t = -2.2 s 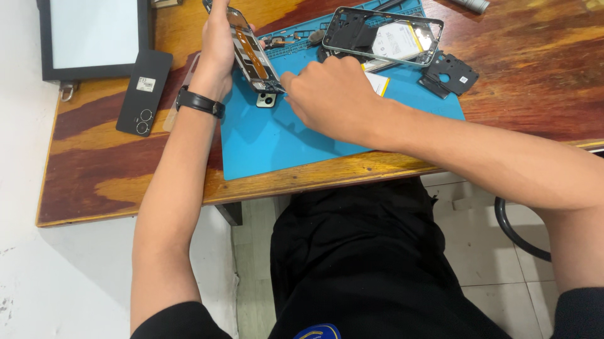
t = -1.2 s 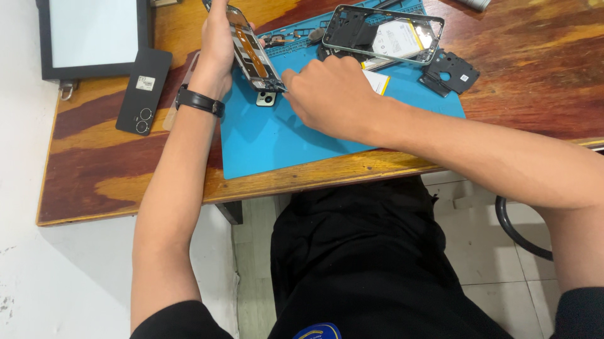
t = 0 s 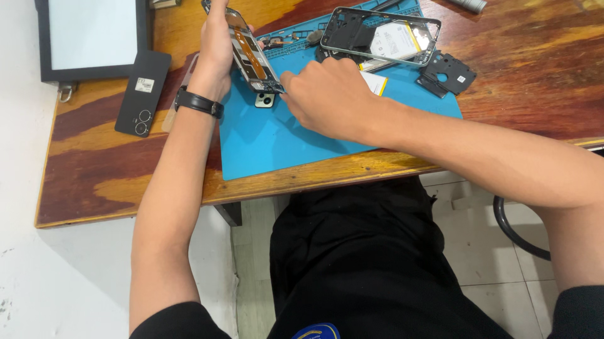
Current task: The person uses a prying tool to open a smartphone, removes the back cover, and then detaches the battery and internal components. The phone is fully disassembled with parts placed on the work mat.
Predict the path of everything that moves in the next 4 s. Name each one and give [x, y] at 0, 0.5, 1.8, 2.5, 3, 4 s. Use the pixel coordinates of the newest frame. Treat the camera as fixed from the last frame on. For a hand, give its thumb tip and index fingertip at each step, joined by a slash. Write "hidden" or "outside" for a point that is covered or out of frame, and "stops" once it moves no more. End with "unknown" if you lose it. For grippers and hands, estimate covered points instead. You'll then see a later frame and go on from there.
blue pry tool: [280, 90] [284, 90] [282, 89] [283, 89] [275, 22] [268, 36]
right hand: [287, 100]/[300, 89] [288, 96]/[303, 85] [286, 97]/[304, 89] [284, 96]/[301, 87] [279, 30]/[288, 36] [278, 53]/[281, 64]

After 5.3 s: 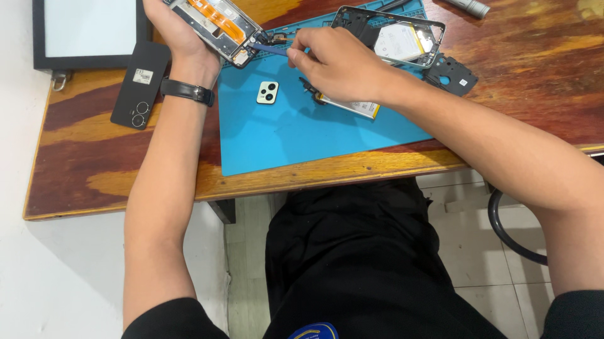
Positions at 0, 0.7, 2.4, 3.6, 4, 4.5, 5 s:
opened smartphone chassis: [215, 21] [215, 21] [219, 19] [254, 45] [260, 46] stops
blue pry tool: [278, 51] [278, 53] [277, 45] [275, 79] [273, 76] [289, 79] [293, 75]
orange flex cable: [218, 19] [218, 20] [220, 17] [258, 46] [263, 47] stops
left hand: outside outside outside outside/[270, 4] outside/[274, 3] stops
right hand: [291, 54]/[296, 61] [290, 55]/[295, 60] [291, 52]/[296, 51] [287, 93]/[281, 80] [277, 89]/[282, 73] [299, 69]/[329, 69] [299, 65]/[330, 65]

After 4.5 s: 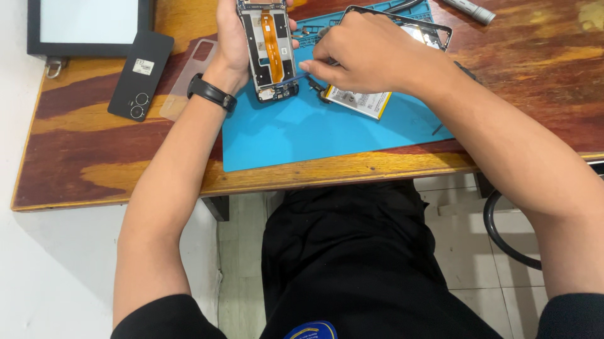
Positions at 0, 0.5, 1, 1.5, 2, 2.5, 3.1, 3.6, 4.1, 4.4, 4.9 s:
opened smartphone chassis: [269, 42] [269, 41] [269, 41] [269, 40] [273, 40] [272, 41] [276, 39] [275, 39] [275, 38] [276, 38] outside
blue pry tool: [296, 76] [301, 73] [297, 60] [299, 57] [309, 53] [311, 62] [302, 51] [302, 61] [299, 74] [298, 75] [298, 91]
orange flex cable: [272, 45] [272, 45] [271, 43] [271, 43] [273, 44] [273, 46] [264, 41] [275, 50] [305, 74] [299, 78] [288, 85]
left hand: outside/[285, 3] outside/[283, 4] outside/[282, 6] outside/[281, 7] outside/[284, 7] outside/[284, 7] outside/[286, 6] outside/[285, 8] outside/[285, 8] outside/[286, 5] outside
right hand: [308, 67]/[337, 69] [308, 63]/[338, 65] [302, 58]/[332, 62] [308, 50]/[333, 53] [316, 43]/[340, 45] [314, 52]/[344, 66] [308, 39]/[341, 64] [305, 49]/[335, 69] [302, 91]/[310, 59] [315, 84]/[311, 73] [318, 93]/[302, 81]

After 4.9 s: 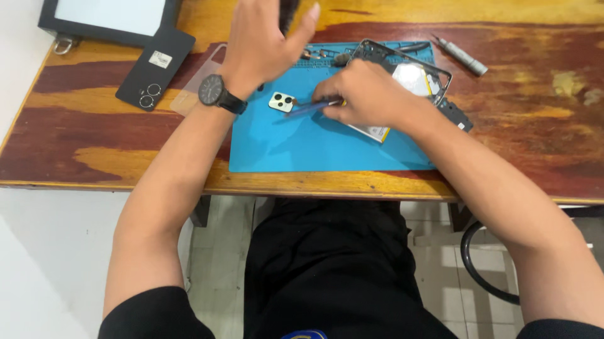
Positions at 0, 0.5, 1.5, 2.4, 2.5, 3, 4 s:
opened smartphone chassis: [287, 17] [272, 34] [271, 72] [271, 82] [269, 80] [273, 44] [267, 26]
blue pry tool: [311, 107] [307, 122] [328, 79] [381, 63] stops
orange flex cable: [304, 100] [294, 105] [323, 71] [329, 93] stops
left hand: [314, 14]/[292, 5] outside [286, 14]/[279, 18] [296, 42]/[277, 36] [296, 32]/[277, 30] outside outside
right hand: [329, 112]/[316, 99] [308, 149]/[297, 110] [339, 85]/[325, 71] [409, 15]/[419, 16] [438, 1]/[454, 1] [447, 3]/[461, 9] [449, 37]/[442, 26]

